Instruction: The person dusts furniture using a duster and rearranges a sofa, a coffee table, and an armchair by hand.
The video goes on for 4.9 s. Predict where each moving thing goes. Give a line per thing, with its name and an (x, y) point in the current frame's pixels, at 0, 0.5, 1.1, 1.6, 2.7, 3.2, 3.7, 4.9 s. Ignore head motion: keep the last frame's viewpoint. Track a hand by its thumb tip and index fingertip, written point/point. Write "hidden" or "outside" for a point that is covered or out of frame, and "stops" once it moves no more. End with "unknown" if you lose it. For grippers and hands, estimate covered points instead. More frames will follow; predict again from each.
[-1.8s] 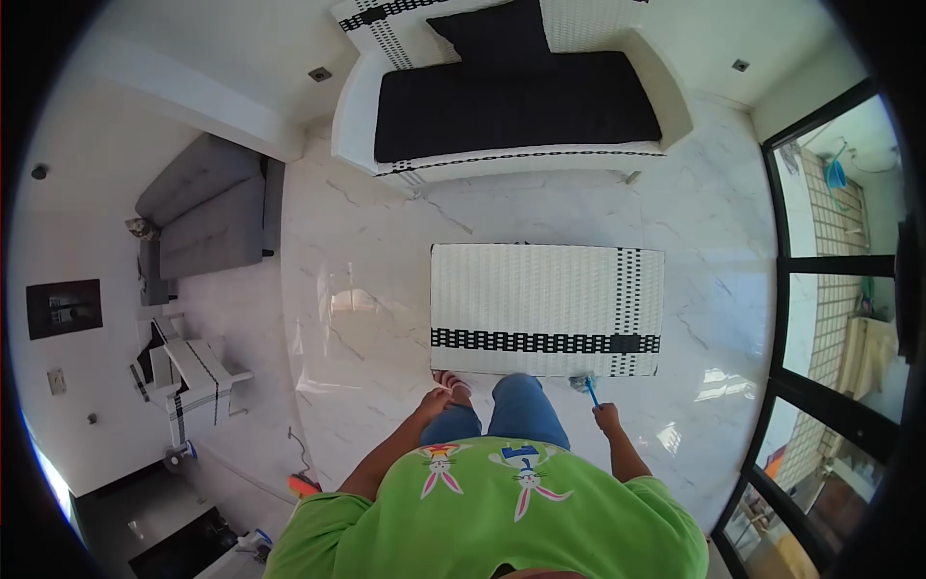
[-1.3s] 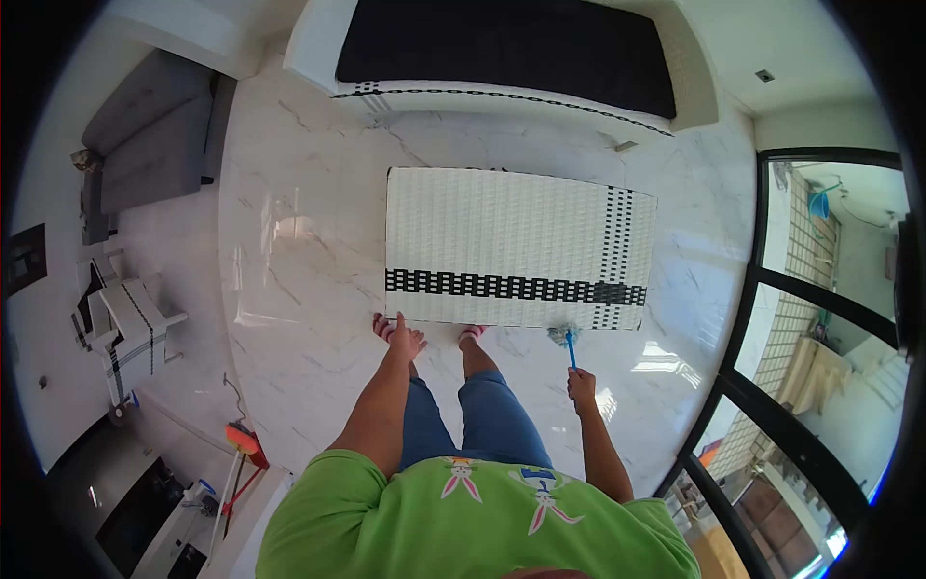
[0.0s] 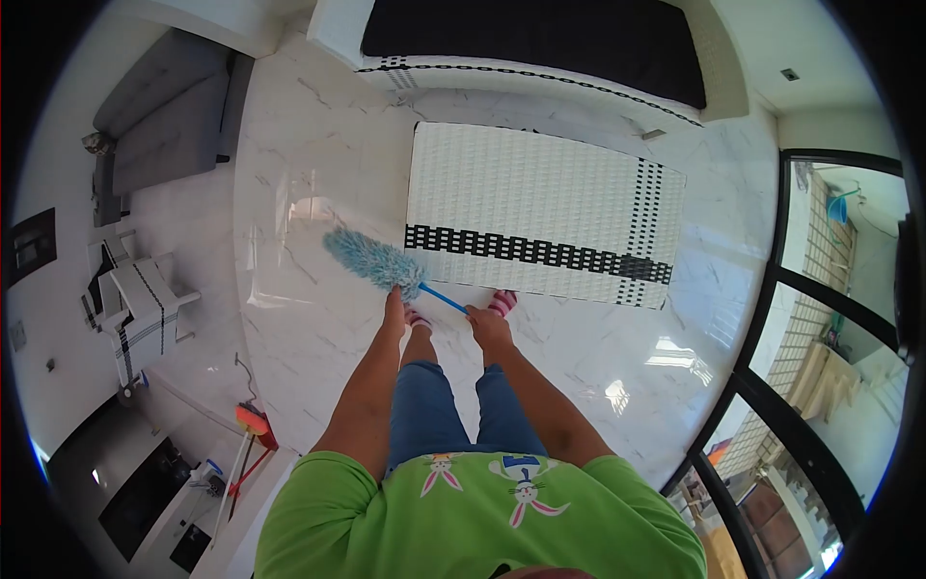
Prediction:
blue fluffy duster: (385, 266) (695, 304) (312, 367) (366, 306) (172, 270) (184, 255) (145, 266) (148, 299)
left hand: (401, 282)/(406, 285) (399, 347)/(400, 348) (328, 378)/(317, 369) (335, 419)/(338, 421) (292, 418)/(305, 422) (151, 378)/(157, 372) (134, 375)/(138, 370) (140, 363)/(149, 368)
right hand: (481, 318)/(480, 309) (649, 329)/(646, 331) (383, 371)/(388, 365) (423, 318)/(434, 318) (192, 261)/(193, 260) (190, 261)/(190, 261) (152, 270)/(151, 270) (152, 310)/(153, 310)

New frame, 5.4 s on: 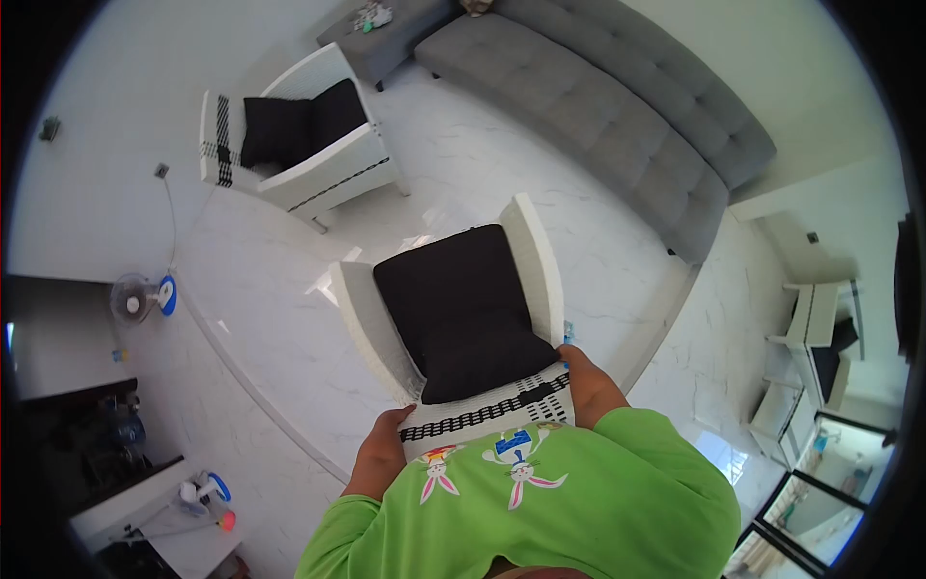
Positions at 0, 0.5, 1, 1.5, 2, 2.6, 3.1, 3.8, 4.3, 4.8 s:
blue fluffy duster: (569, 333) (584, 378) (616, 433) hidden hidden hidden hidden hidden hidden hidden
white wicker armchair with black cushions: (460, 321) (470, 302) (572, 307) (664, 372) (679, 398) (722, 386) (759, 356) (750, 331) (754, 302) (770, 283)
left hand: (438, 404)/(429, 397) (391, 402)/(383, 387) (505, 341)/(490, 323) (641, 322)/(634, 305) (688, 327)/(682, 320) (745, 301)/(740, 298) (775, 280)/(772, 279) (780, 261)/(776, 256) (787, 232)/(783, 231) (802, 221)/(797, 213)
right hand: (531, 334)/(533, 329) (565, 390)/(569, 387) (592, 432)/(593, 432) (660, 478)/(661, 472) (673, 467)/(669, 468) (746, 391)/(739, 397) (787, 354)/(782, 358) (796, 342)/(792, 346) (795, 288)/(791, 293) (806, 271)/(804, 279)

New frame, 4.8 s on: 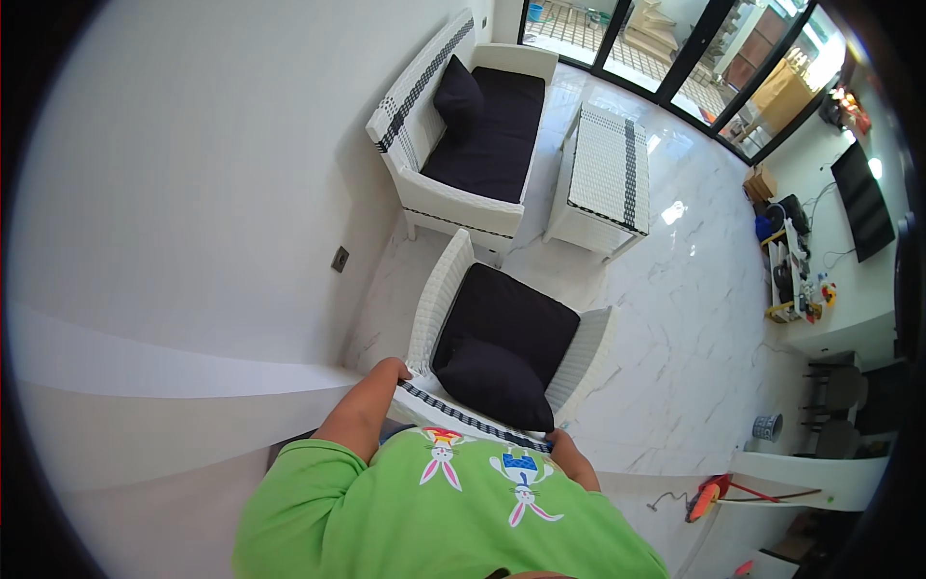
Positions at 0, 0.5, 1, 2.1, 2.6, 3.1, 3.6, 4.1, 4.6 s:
blue fluffy duster: hidden hidden (585, 415) (583, 390) (610, 278) (547, 319) (530, 392) (520, 399) (496, 388)
white wicker armchair with black cushions: (502, 343) (510, 345) (512, 347) (448, 325) (463, 336) (444, 340) (424, 350) (421, 342) (417, 301)
left hand: (415, 377)/(401, 379) (404, 391)/(407, 389) (438, 406)/(410, 402) (357, 334)/(327, 322) (404, 402)/(375, 393) (363, 395)/(336, 384) (328, 373)/(309, 367) (324, 358)/(308, 349) (316, 285)/(303, 276)
right hand: (542, 449)/(549, 437) (548, 432)/(547, 431) (565, 437)/(561, 438) (543, 430)/(541, 429) (585, 331)/(586, 327) (559, 385)/(563, 382) (527, 432)/(532, 436) (525, 435)/(527, 435) (495, 419)/(498, 421)

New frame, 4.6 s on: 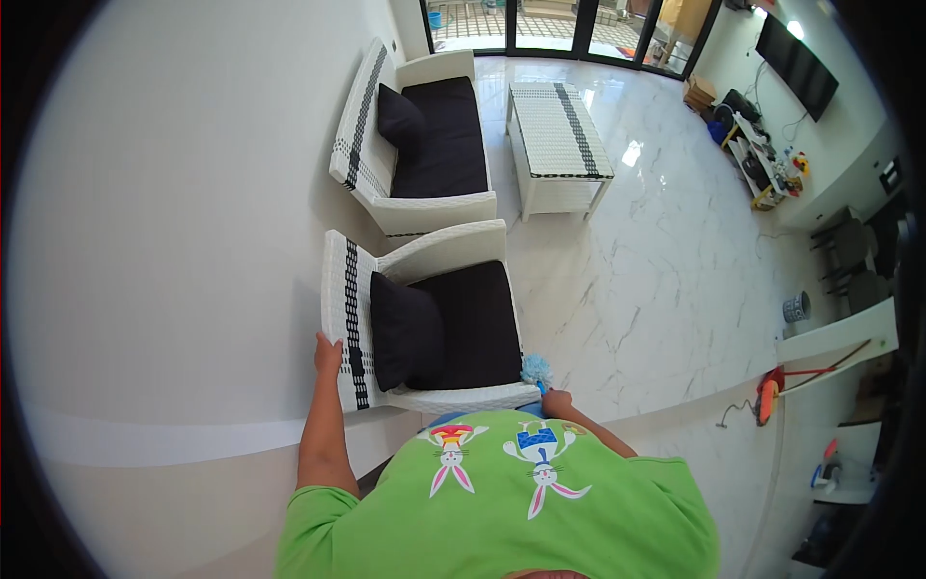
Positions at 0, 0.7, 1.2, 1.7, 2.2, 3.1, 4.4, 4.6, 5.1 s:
blue fluffy duster: (537, 372) (583, 161) (555, 392) (482, 288) (493, 305) (569, 373) (595, 538) (617, 567) outside
left hand: (340, 343)/(325, 339) (340, 332)/(324, 328) (367, 326)/(355, 304) (410, 353)/(401, 325) (418, 357)/(406, 329) (493, 359)/(484, 361) (740, 432)/(735, 429) (716, 475)/(714, 472) (712, 534)/(708, 530)
right hand: (547, 399)/(552, 401) (570, 291)/(567, 284) (566, 402)/(569, 406) (535, 358)/(534, 359) (553, 373)/(554, 376) (599, 423)/(597, 423) (584, 516)/(579, 513) (608, 540)/(604, 536) outside

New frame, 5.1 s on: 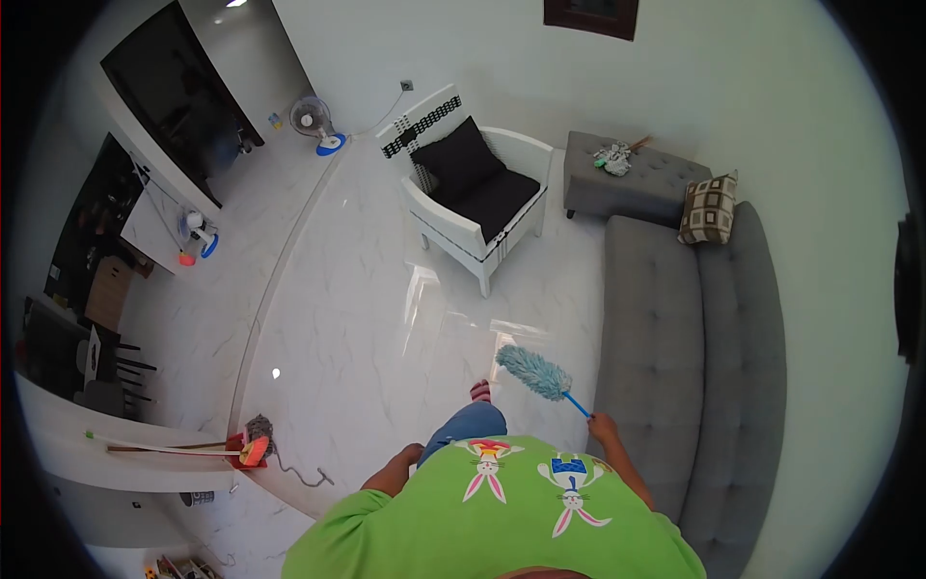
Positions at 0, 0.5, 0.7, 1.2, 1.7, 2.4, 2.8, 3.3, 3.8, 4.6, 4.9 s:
blue fluffy duster: (540, 375) (597, 323) (596, 231) (500, 112) (451, 109) (461, 123) (424, 68) (459, 120) (579, 137) (613, 233) (610, 235)
white wicker armchair with black cushions: (475, 188) (475, 188) (475, 188) (475, 167) (480, 153) (495, 156) (495, 156) (495, 156) (495, 156) (492, 171) (497, 173)
left hand: (419, 441)/(422, 445) (447, 280)/(445, 281) (486, 237)/(482, 241) (487, 230)/(470, 235) (493, 219)/(483, 232) (580, 196)/(583, 203) (571, 171)/(573, 175) (543, 111)/(545, 121) (574, 124)/(573, 123) (629, 205)/(631, 202) (626, 208)/(629, 206)
right hand: (589, 418)/(592, 420) (613, 373)/(615, 378) (626, 285)/(628, 293) (567, 134)/(570, 140) (533, 102)/(537, 108) (517, 100)/(523, 104) (498, 81)/(505, 80) (504, 94)/(508, 90) (544, 103)/(546, 105) (546, 142)/(541, 137) (555, 143)/(538, 138)

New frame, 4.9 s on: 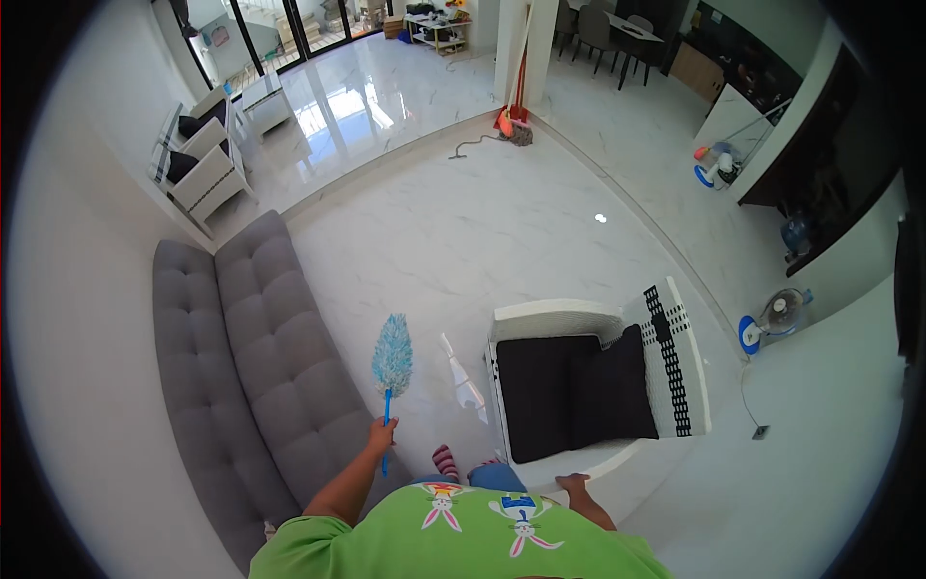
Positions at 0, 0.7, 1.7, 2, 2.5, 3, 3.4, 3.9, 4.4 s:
blue fluffy duster: (392, 360) (580, 260) (578, 269) (563, 233) (391, 177) (283, 222) (277, 169) (276, 123) (277, 92)
white wicker armchair with black cushions: (582, 394) (592, 379) (595, 368) (592, 334) (504, 234) (397, 201) (374, 139) (339, 117) (341, 76)
left hand: (397, 416)/(396, 425) (547, 290)/(541, 292) (549, 300)/(556, 287) (526, 263)/(527, 253) (376, 236)/(370, 224) (310, 268)/(295, 259) (316, 208)/(300, 209) (302, 166)/(288, 173) (302, 102)/(288, 107)
right hand: (557, 479)/(582, 471) (569, 472)/(600, 471) (587, 460)/(592, 460) (619, 425)/(626, 428) (605, 296)/(621, 291) (498, 176)/(511, 168) (456, 86)/(465, 81) (399, 64)/(406, 60) (399, 42)/(406, 40)

